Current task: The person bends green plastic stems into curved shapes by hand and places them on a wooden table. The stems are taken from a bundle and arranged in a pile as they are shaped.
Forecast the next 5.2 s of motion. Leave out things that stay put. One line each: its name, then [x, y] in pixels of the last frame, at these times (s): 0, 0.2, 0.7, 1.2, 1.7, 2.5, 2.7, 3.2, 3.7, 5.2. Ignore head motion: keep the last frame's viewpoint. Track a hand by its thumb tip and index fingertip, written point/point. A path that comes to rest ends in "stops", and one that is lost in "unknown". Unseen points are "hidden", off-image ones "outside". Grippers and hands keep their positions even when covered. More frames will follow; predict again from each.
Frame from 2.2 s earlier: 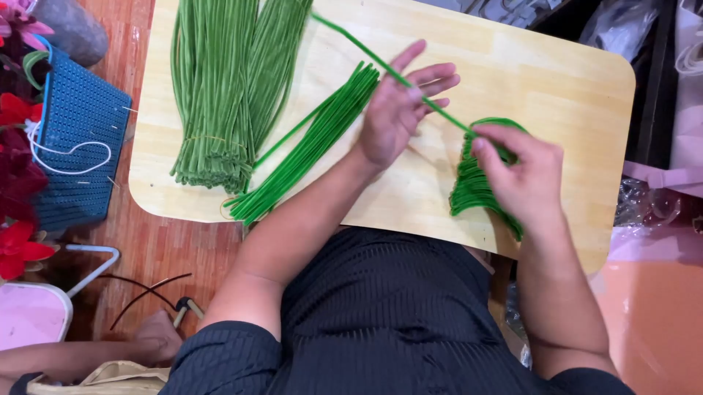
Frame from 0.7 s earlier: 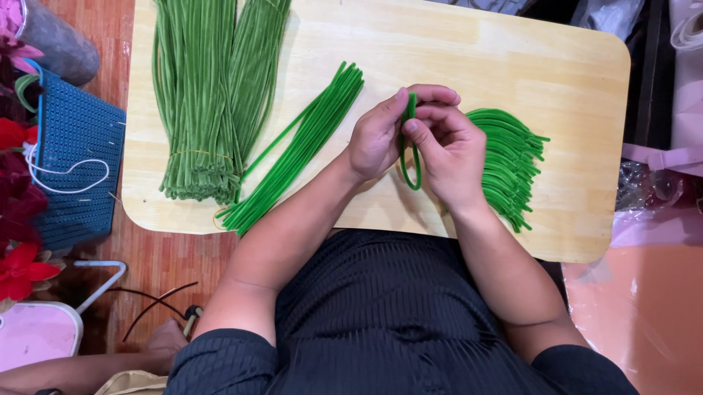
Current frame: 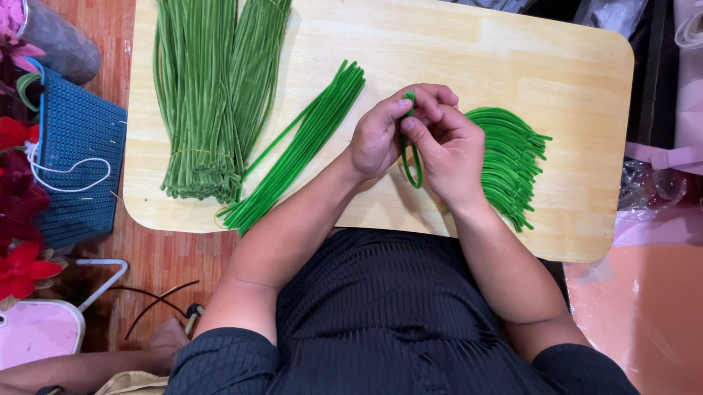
green pipe cleaner stem: [413, 165] [412, 161] [392, 136] [389, 141] [391, 143] [446, 138] [409, 87] [321, 65] [354, 59] [408, 135]
green pipe cleaner stem: hidden hidden hidden hidden hidden hidden hidden hidden [390, 102] [462, 154]
left hand: [407, 103]/[436, 114] [399, 93]/[406, 114] [367, 68]/[363, 89] [370, 74]/[365, 94] [371, 75]/[365, 94] [458, 148]/[440, 159] [414, 81]/[420, 104] [310, 40]/[328, 49] [345, 41]/[356, 37] [419, 120]/[426, 139]
right hand: [407, 117]/[412, 113] [402, 130]/[415, 109] [409, 172]/[416, 151] [409, 164]/[393, 161] [405, 170]/[396, 166] [480, 114]/[474, 105] [429, 64]/[425, 51] [362, 84]/[361, 72] [456, 58]/[460, 59] [426, 87]/[428, 64]

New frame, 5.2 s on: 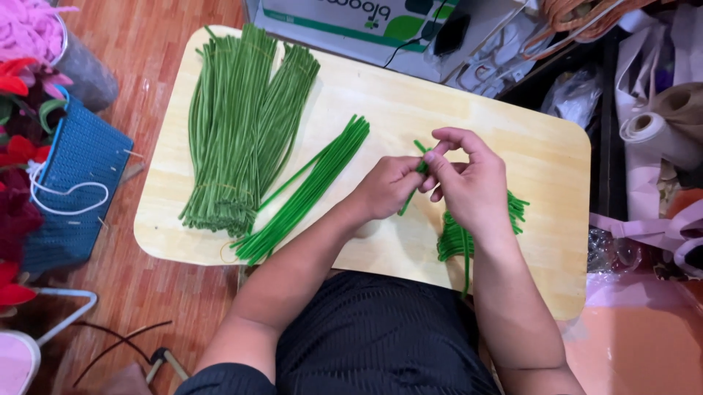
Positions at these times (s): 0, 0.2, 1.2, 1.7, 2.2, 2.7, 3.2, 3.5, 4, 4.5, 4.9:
green pipe cleaner stem: [413, 189] [402, 180] [395, 171] [407, 171] [413, 170] [412, 173] [411, 181] [413, 186] [408, 181] [412, 187] [399, 188]
green pipe cleaner stem: [459, 208] [451, 201] [508, 207] [454, 204] [433, 204] [436, 201] [475, 145] [485, 138] [493, 147] [497, 149] [507, 152]
left hand: [423, 177]/[429, 193] [407, 162]/[430, 144] [406, 137]/[422, 148] [414, 154]/[434, 145] [423, 158]/[435, 167] [426, 162]/[439, 162] [431, 167]/[449, 152] [438, 174]/[451, 161] [441, 172]/[438, 155] [441, 181]/[436, 179] [442, 183]/[436, 186]
right hand: [431, 152]/[434, 134] [425, 174]/[441, 140] [612, 260]/[590, 240] [498, 155]/[487, 150] [438, 145]/[434, 128] [443, 141]/[434, 139] [537, 103]/[524, 96] [564, 98]/[553, 89] [579, 112]/[573, 114] [579, 116]/[572, 117] [549, 148]/[606, 123]

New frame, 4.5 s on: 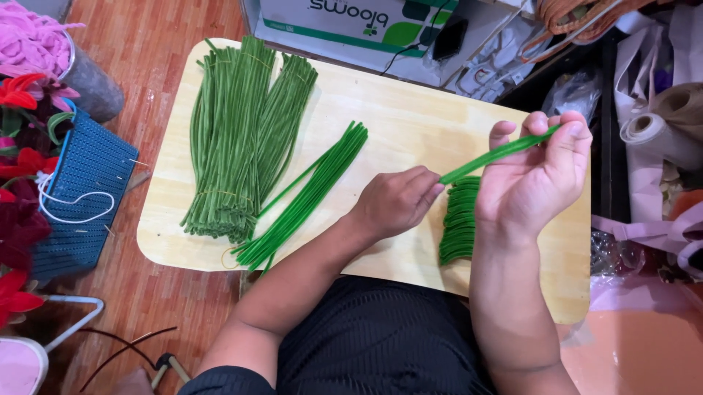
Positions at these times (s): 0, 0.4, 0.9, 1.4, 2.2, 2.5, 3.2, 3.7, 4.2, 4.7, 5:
green pipe cleaner stem: [412, 193] [399, 194] [412, 202] [412, 246] [409, 224] [409, 220] [407, 186] [429, 226] [440, 175] [434, 212] [451, 154]
green pipe cleaner stem: [494, 155] [505, 158] [503, 188] [507, 219] [501, 203] [501, 198] [506, 195] [499, 193] [510, 194] [512, 193] [504, 195]
left hand: [440, 187]/[435, 185] [441, 189]/[436, 191] [440, 191]/[443, 205] [432, 243]/[451, 241] [450, 197]/[451, 197] [447, 187]/[450, 191] [449, 189]/[451, 193] [451, 181]/[461, 182] [455, 190]/[448, 197] [451, 187]/[456, 189] [445, 182]/[448, 182]
right hand: [575, 121]/[568, 123] [544, 154]/[598, 129] [469, 199]/[448, 189] [474, 240]/[464, 240] [463, 207]/[462, 205] [471, 207]/[465, 205] [459, 190]/[457, 188] [468, 186]/[462, 188] [465, 189]/[466, 191] [465, 188]/[465, 190] [460, 185]/[460, 187]

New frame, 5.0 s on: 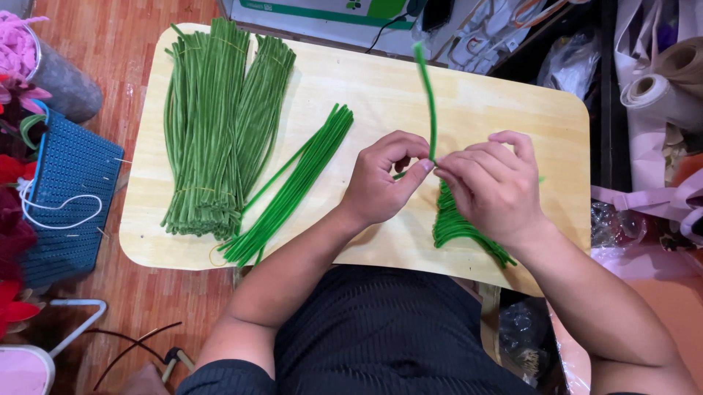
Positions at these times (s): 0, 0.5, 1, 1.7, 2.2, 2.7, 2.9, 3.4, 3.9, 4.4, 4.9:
green pipe cleaner stem: [432, 132] [420, 169] [421, 165] [424, 167] [430, 161] [423, 174] [422, 180] [422, 191] [415, 180] [410, 169] [418, 181]
green pipe cleaner stem: [489, 172] [479, 169] [465, 179] [453, 180] [447, 176] [438, 185] [439, 182] [434, 189] [427, 189] [418, 181] [425, 191]
left hand: [429, 162]/[431, 161] [429, 164]/[429, 167] [429, 159]/[432, 157] [419, 149]/[423, 151] [415, 140]/[419, 133] [422, 151]/[420, 146] [421, 149]/[422, 147] [417, 144]/[418, 141] [413, 139]/[416, 136] [403, 129]/[405, 123] [405, 148]/[412, 151]
right hand: [443, 164]/[443, 167] [458, 167]/[446, 168] [434, 168]/[433, 164] [432, 167]/[426, 158] [426, 160]/[418, 156] [429, 157]/[420, 154] [426, 160]/[416, 159] [419, 165]/[410, 159] [412, 164]/[412, 157] [409, 171]/[405, 173] [422, 190]/[415, 193]

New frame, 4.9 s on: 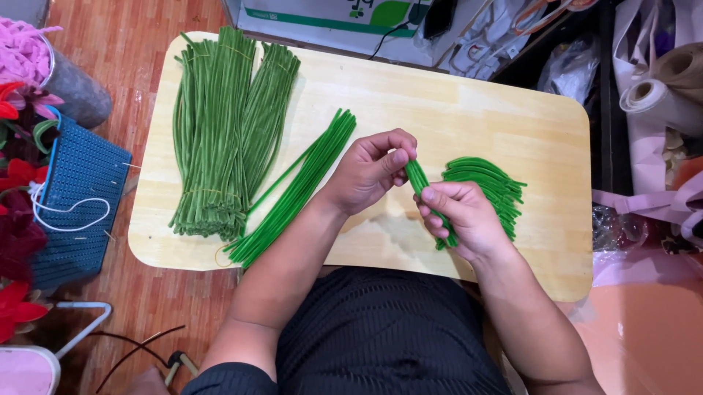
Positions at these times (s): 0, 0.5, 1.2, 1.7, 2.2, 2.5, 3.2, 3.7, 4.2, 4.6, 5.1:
green pipe cleaner stem: [420, 183] [423, 183] [418, 185] [422, 178] [417, 180] [417, 172] [417, 177] [444, 139] [410, 153] [404, 145] [401, 154]
green pipe cleaner stem: [426, 193] [429, 193] [424, 197] [429, 192] [426, 190] [423, 185] [421, 186] [447, 150] [415, 161] [410, 155] [408, 164]
left hand: [407, 151]/[413, 153] [411, 149]/[422, 149] [402, 144]/[412, 147] [411, 144]/[411, 139] [407, 137]/[408, 130] [406, 137]/[405, 128] [405, 135]/[407, 129] [431, 163]/[428, 135] [428, 156]/[425, 145] [424, 151]/[421, 140] [380, 118]/[388, 114]
right hand: [423, 192]/[417, 195] [428, 194]/[419, 198] [416, 190]/[410, 189] [419, 180]/[418, 174] [412, 171]/[407, 169] [417, 177]/[415, 175] [420, 189]/[418, 187] [447, 166]/[445, 162] [426, 172]/[423, 166] [423, 175]/[420, 169] [421, 181]/[417, 176]

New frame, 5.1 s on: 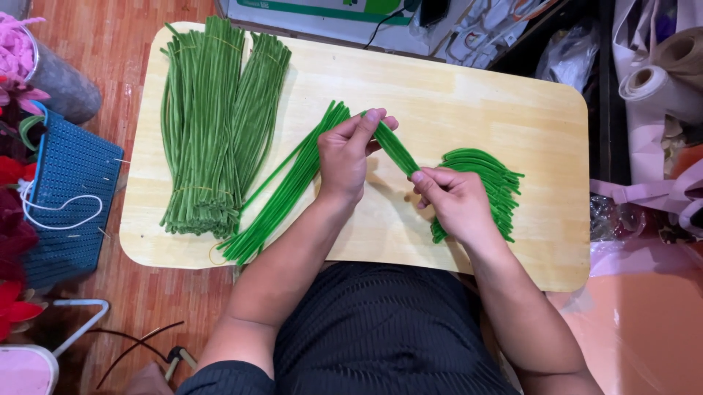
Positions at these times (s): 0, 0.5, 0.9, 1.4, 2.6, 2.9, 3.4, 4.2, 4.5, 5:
green pipe cleaner stem: [395, 148] [416, 123] [405, 124] [402, 121] [411, 158] [409, 162] [412, 165] [409, 158] [418, 170] [402, 163]
green pipe cleaner stem: [403, 158] [421, 133] [415, 134] [410, 129] [425, 160] [423, 164] [427, 167] [424, 157] [436, 171] [422, 166]
left hand: [373, 112]/[381, 106] [439, 184]/[448, 137] [395, 150]/[437, 132] [401, 153]/[435, 128] [423, 162]/[425, 159] [422, 164]/[418, 166] [420, 166]/[415, 172] [415, 153]/[417, 159] [434, 167]/[432, 174] [420, 160]/[416, 170]
right hand: [416, 175]/[412, 169] [435, 157]/[430, 151] [425, 164]/[443, 139] [430, 151]/[439, 141] [429, 165]/[431, 162] [432, 168]/[431, 164] [445, 166]/[444, 163] [432, 169]/[433, 163] stops

